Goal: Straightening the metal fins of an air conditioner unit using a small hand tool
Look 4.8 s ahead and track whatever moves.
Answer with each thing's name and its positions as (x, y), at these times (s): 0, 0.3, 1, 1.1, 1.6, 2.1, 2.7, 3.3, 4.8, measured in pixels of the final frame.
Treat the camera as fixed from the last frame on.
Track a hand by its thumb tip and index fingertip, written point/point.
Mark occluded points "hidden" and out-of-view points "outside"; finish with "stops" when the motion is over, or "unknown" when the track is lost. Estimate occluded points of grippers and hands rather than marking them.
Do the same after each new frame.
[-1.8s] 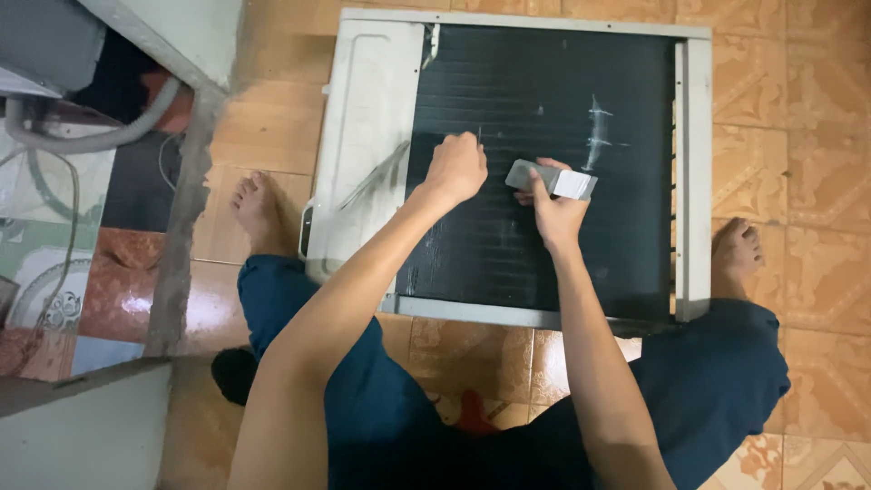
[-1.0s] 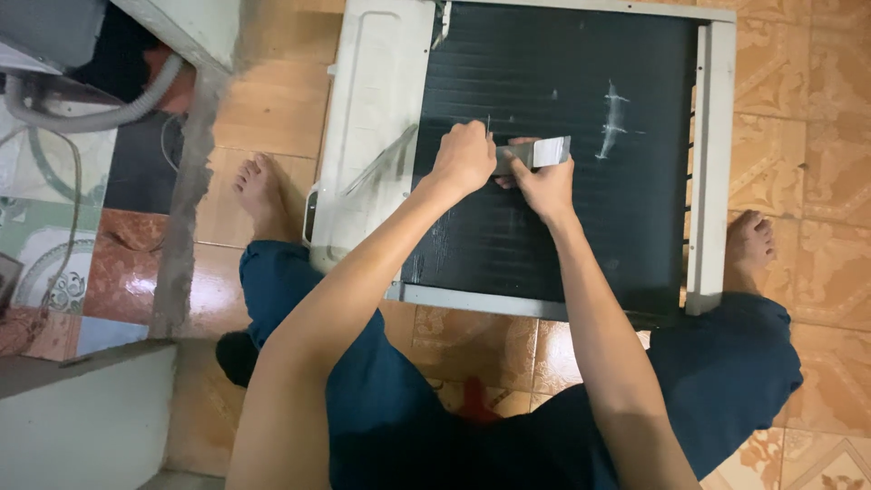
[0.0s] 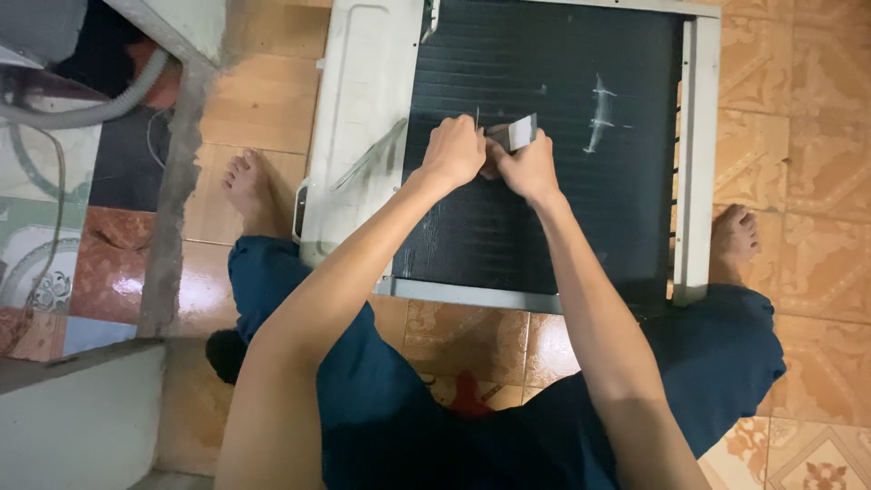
grey metal plate with white label: (512, 133) (518, 138) (551, 156) (550, 157) (547, 158) (543, 155) (522, 126) (518, 125) (491, 108)
left hand: (478, 128)/(472, 144) (480, 129)/(472, 143) (475, 127)/(473, 144) (478, 118)/(475, 137) (473, 110)/(474, 130) (471, 110)/(469, 128) (469, 109)/(468, 126) (470, 111)/(469, 129) (473, 133)/(469, 125)
right hand: (482, 146)/(486, 141) (483, 150)/(479, 138) (533, 146)/(537, 136) (533, 147)/(537, 137) (527, 150)/(533, 138) (520, 148)/(526, 138) (502, 131)/(507, 108) (494, 134)/(493, 111) (478, 119)/(484, 127)

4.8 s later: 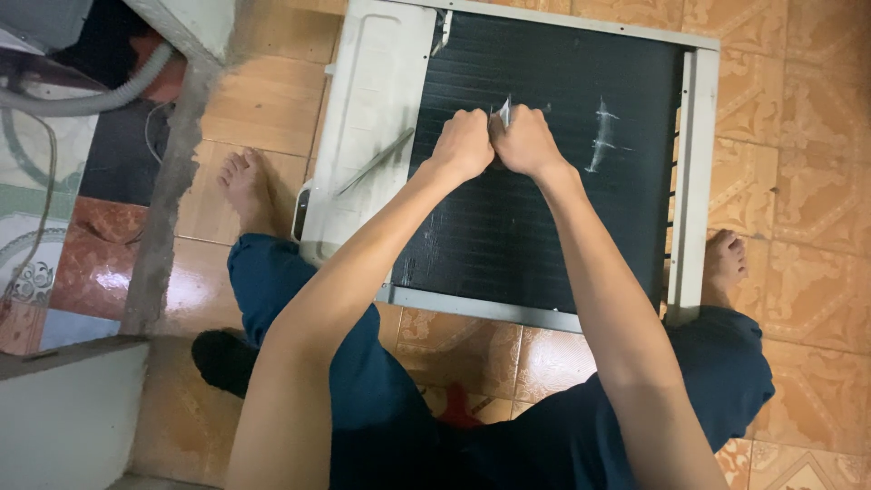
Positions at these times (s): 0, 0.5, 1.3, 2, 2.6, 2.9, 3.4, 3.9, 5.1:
grey metal plate with white label: (502, 117) (507, 119) (548, 139) (529, 153) (523, 137) (520, 135) (509, 132) (523, 136) (524, 145)
right hand: (489, 127)/(494, 135) (486, 124)/(496, 136) (540, 128)/(535, 127) (507, 165)/(507, 142) (505, 153)/(504, 137) (502, 148)/(501, 136) (488, 146)/(497, 135) (496, 153)/(490, 141) (505, 155)/(501, 140)

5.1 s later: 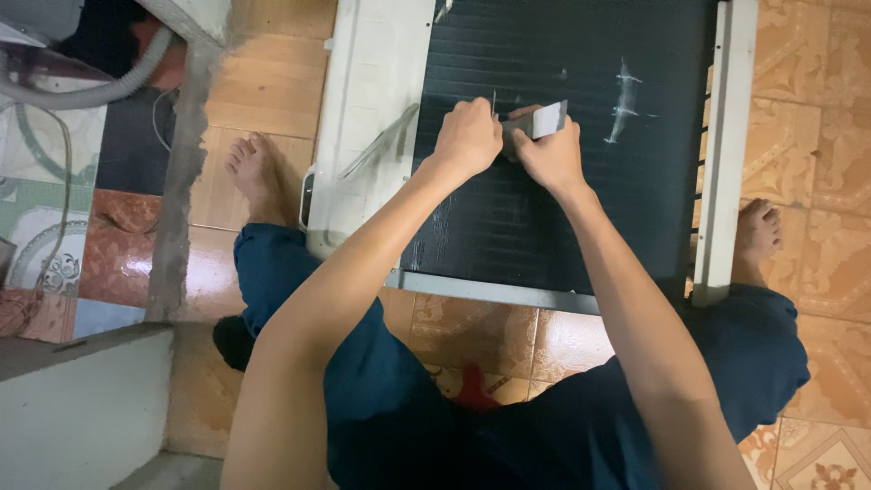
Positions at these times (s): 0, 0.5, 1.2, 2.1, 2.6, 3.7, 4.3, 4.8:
grey metal plate with white label: (533, 124) (511, 111) (513, 121) (608, 168) (594, 170) (587, 176) (580, 172) (580, 170)
right hand: (513, 136)/(509, 119) (488, 129)/(497, 121) (489, 144)/(499, 141) (568, 186)/(580, 162) (556, 201)/(569, 159) (548, 201)/(564, 165) stops

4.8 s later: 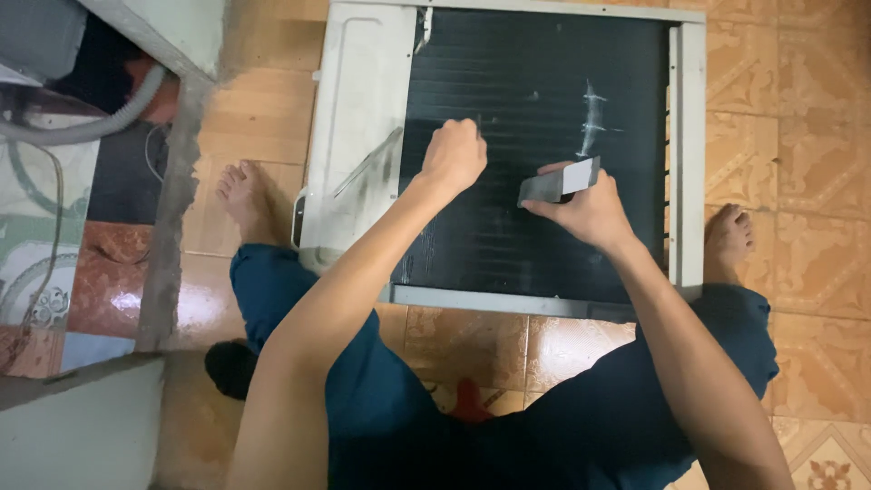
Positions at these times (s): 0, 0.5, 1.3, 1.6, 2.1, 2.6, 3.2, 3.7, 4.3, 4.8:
grey metal plate with white label: (559, 182) (523, 147) (505, 128) (502, 125) (482, 104) (476, 111) (485, 120) (483, 119) (497, 131) (516, 129)
plain grey metal plate: (479, 127) (468, 127) (458, 120) (460, 119) (459, 119) (462, 119) (470, 120) stops
left hand: (476, 138)/(472, 148) (469, 128)/(470, 148) (456, 124)/(459, 142) (463, 132)/(456, 141) (463, 137)/(455, 143) (461, 148)/(457, 145) (464, 141)/(463, 137) (467, 146)/(465, 141) (473, 138)/(470, 145) (467, 135)/(462, 145)
right hand: (528, 211)/(542, 176) (493, 173)/(503, 134) (480, 152)/(489, 117) (482, 150)/(486, 112) (475, 113)/(476, 124) (475, 123)/(479, 139) (472, 134)/(480, 149) (469, 139)/(473, 146) (467, 142)/(474, 154) (509, 123)/(491, 120)

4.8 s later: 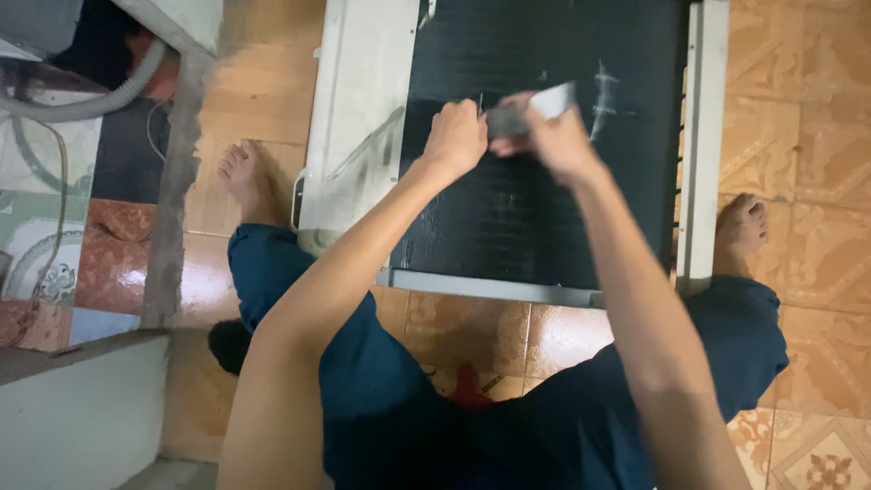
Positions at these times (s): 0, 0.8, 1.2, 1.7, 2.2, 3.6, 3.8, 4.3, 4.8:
grey metal plate with white label: (531, 112) (535, 133) (540, 127) (526, 128) (516, 111) (614, 143) (605, 146) stops
plain grey metal plate: (480, 105) (482, 105) (486, 105) (480, 110) (481, 107) (474, 130) (471, 134) (450, 132) (277, 149)
left hand: (479, 116)/(473, 127) (482, 109)/(477, 127) (481, 112)/(479, 130) (479, 115)/(478, 129) (478, 114)/(475, 129) (485, 119)/(516, 99) (479, 126)/(508, 103) (433, 109)/(460, 60) (262, 131)/(294, 134)
right hand: (524, 105)/(505, 101) (503, 142)/(517, 115) (511, 141)/(516, 112) (508, 142)/(506, 117) (496, 133)/(497, 122) (602, 172)/(631, 116) stops

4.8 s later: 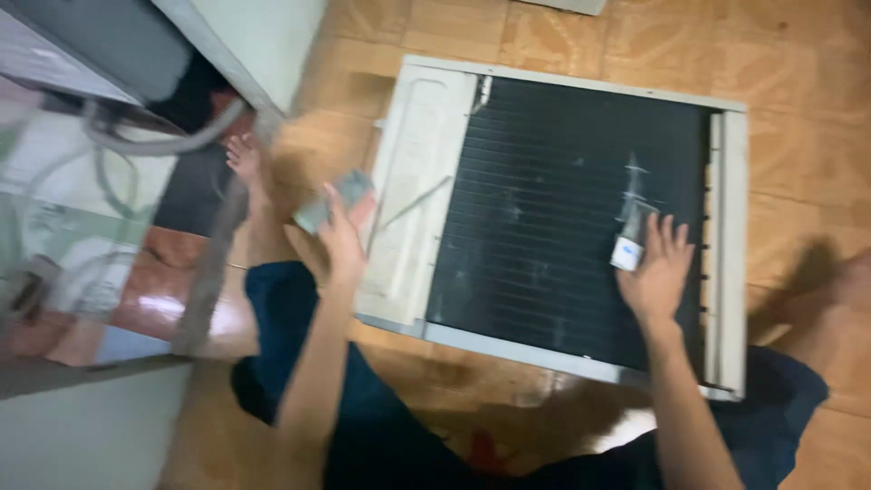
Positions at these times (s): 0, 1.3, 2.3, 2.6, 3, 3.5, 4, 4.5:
grey metal plate with white label: (631, 238) (728, 279) (735, 282) (732, 283) (743, 280) (734, 282) (742, 295) (731, 287)
plain grey metal plate: (333, 201) (349, 231) (348, 222) (349, 219) (351, 220) (335, 225) (334, 235) (326, 229)
left hand: (326, 185)/(349, 191) (360, 215)/(373, 224) (364, 213)/(356, 214) (363, 209)/(354, 211) (369, 208)/(360, 211) (343, 210)/(339, 214) (330, 224)/(342, 229) (322, 210)/(320, 218)
right hand: (625, 264)/(651, 215) (730, 290)/(750, 268) (708, 271)/(760, 270) (703, 275)/(754, 274) (716, 270)/(767, 267) (730, 292)/(759, 274) (739, 304)/(760, 294) (719, 297)/(738, 280)

